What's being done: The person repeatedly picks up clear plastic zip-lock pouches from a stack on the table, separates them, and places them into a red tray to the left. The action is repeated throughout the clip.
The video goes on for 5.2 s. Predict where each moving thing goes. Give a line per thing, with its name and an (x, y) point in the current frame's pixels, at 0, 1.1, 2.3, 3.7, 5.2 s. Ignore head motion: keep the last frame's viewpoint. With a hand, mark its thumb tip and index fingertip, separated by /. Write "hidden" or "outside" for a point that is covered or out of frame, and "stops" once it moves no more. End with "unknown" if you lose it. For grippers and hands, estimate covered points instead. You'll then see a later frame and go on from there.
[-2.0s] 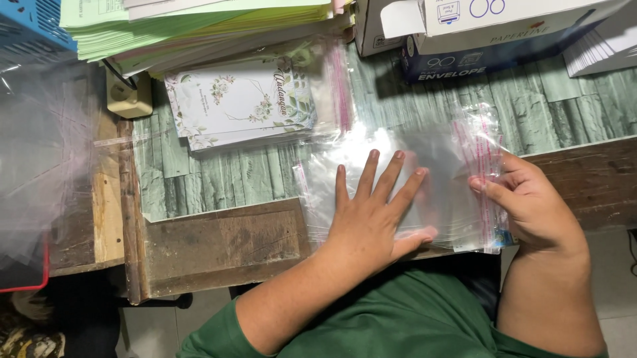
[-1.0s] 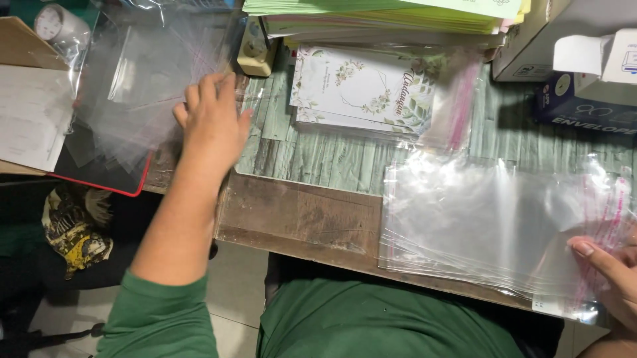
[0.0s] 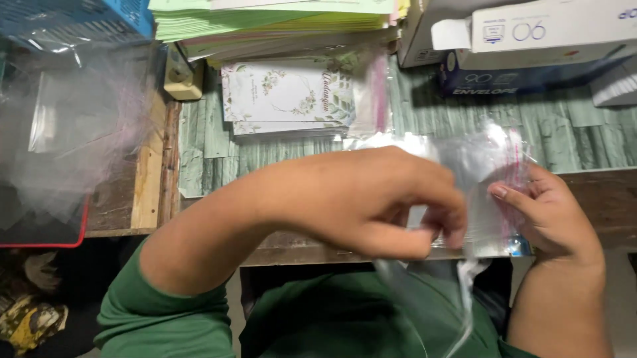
stack of clear plastic pouches with pink strips: (463, 194) (428, 191) (398, 152) (392, 115) (473, 184)
single clear plastic pouch: (433, 293) (412, 176) hidden hidden hidden
left hand: (425, 234)/(446, 248) (378, 175)/(388, 149) (344, 161)/(342, 154) (354, 147)/(322, 91) (389, 205)/(383, 170)
right hand: (496, 190)/(494, 177) (492, 189)/(514, 187) (495, 111)/(451, 69) (422, 119)/(455, 87) (504, 197)/(520, 171)

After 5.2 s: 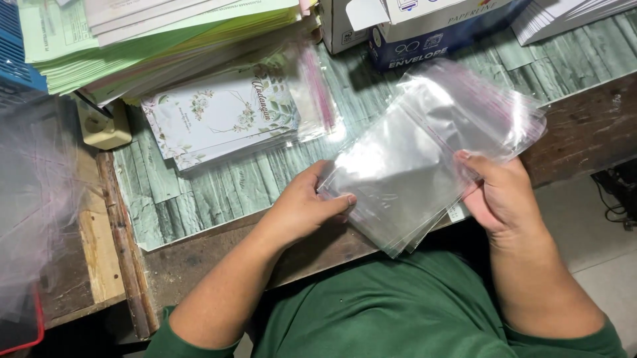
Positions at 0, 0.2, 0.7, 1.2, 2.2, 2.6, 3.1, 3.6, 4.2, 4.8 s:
stack of clear plastic pouches with pink strips: (428, 154) (433, 149) (452, 137) (450, 137) (440, 148) (439, 150) (435, 136) (395, 170) (413, 137) (472, 110)
left hand: (353, 200)/(339, 164) (348, 200)/(339, 160) (336, 167)/(330, 157) (340, 168)/(318, 165) (335, 173)/(327, 182) (329, 167)/(321, 174) (363, 171)/(346, 115) (359, 155)/(341, 121) (363, 158)/(346, 106) (344, 193)/(368, 148)
right hand: (461, 158)/(468, 128) (463, 155)/(477, 127) (477, 158)/(492, 148) (472, 157)/(484, 157) (467, 157)/(480, 135) (471, 157)/(478, 131) (468, 154)/(463, 135) (423, 159)/(423, 123) (441, 152)/(464, 97) (485, 126)/(509, 110)

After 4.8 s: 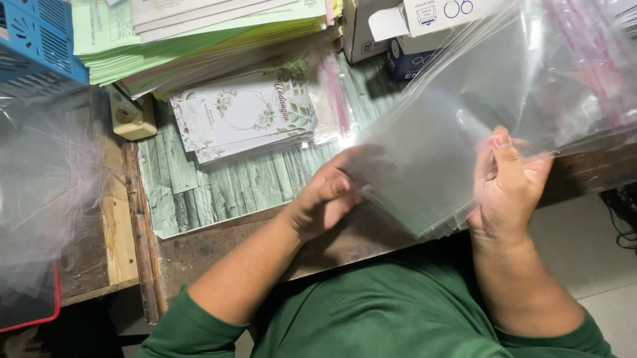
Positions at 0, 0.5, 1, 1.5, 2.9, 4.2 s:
stack of clear plastic pouches with pink strips: (483, 119) (430, 120) (399, 159) (397, 161) (404, 158) (403, 158)
single clear plastic pouch: hidden hidden (556, 121) (567, 114) (568, 131) (561, 139)
left hand: (357, 190)/(381, 150) (359, 165)/(359, 162) (358, 167)/(349, 151) (357, 167)/(353, 159) (352, 173)/(347, 153) (352, 170)/(345, 151)
right hand: (495, 137)/(519, 123) (515, 146)/(522, 154) (613, 136)/(611, 109) (516, 161)/(551, 134) (531, 147)/(536, 128) outside/(598, 32)

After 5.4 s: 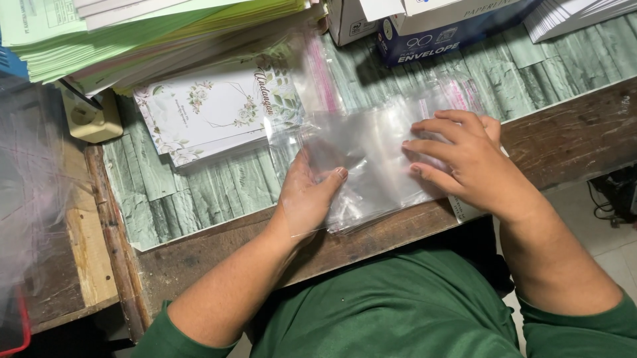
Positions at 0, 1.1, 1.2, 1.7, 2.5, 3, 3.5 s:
stack of clear plastic pouches with pink strips: (393, 159) (395, 157) (398, 157) (448, 205) (453, 150) (432, 127) (433, 142)
left hand: (344, 170)/(331, 145) (348, 174)/(338, 143) (351, 177)/(347, 150) (393, 253)/(414, 250) (336, 181)/(333, 150) (331, 171)/(328, 143) (340, 164)/(336, 141)
right hand: (418, 171)/(408, 145) (462, 143)/(442, 125) (463, 141)/(450, 119) (479, 172)/(498, 68) (517, 144)/(525, 128) (481, 143)/(501, 113) (500, 136)/(508, 122)

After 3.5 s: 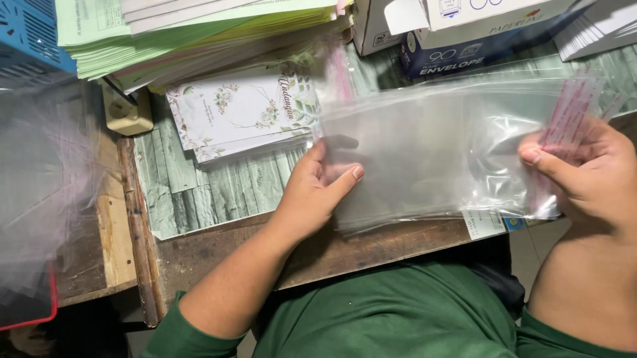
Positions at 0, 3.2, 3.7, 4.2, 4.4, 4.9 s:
stack of clear plastic pouches with pink strips: (453, 154) (433, 170) stops
loose bunch of clear plastic pouches: hidden (186, 197) (329, 233) (323, 226) (316, 222) (313, 211)
single clear plastic pouch: hidden hidden (385, 190) (373, 202) (432, 185) (485, 183)
left hand: (358, 170)/(356, 147) (263, 275)/(246, 263) (347, 330)/(335, 253) (266, 225)/(251, 191) (252, 231)/(251, 190) (248, 233)/(264, 203)

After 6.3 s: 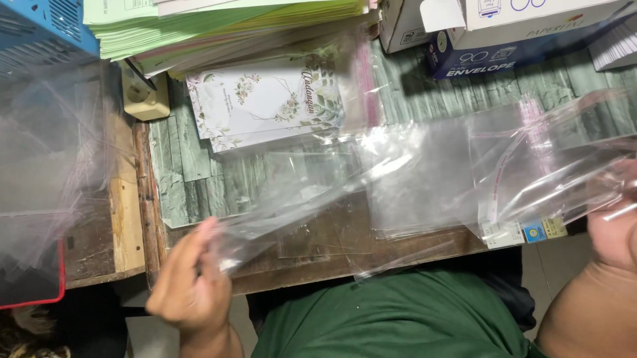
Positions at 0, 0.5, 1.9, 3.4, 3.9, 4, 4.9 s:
loose bunch of clear plastic pouches: (294, 214) (291, 214) (298, 211) (285, 216) (284, 215) (283, 217) (264, 222)
single clear plastic pouch: (552, 169) (520, 201) (494, 197) (464, 170) (514, 107) (534, 108) hidden
left hand: (215, 237)/(210, 229) (291, 286)/(275, 245) (350, 224)/(338, 201) (296, 225)/(295, 222) (284, 214)/(287, 211) (283, 213)/(288, 209) (288, 223)/(324, 195)
right hand: outside (510, 241)/(539, 231) (570, 170)/(530, 126) (474, 106)/(481, 104) (592, 101)/outside (598, 111)/(636, 105) (325, 266)/(292, 252)

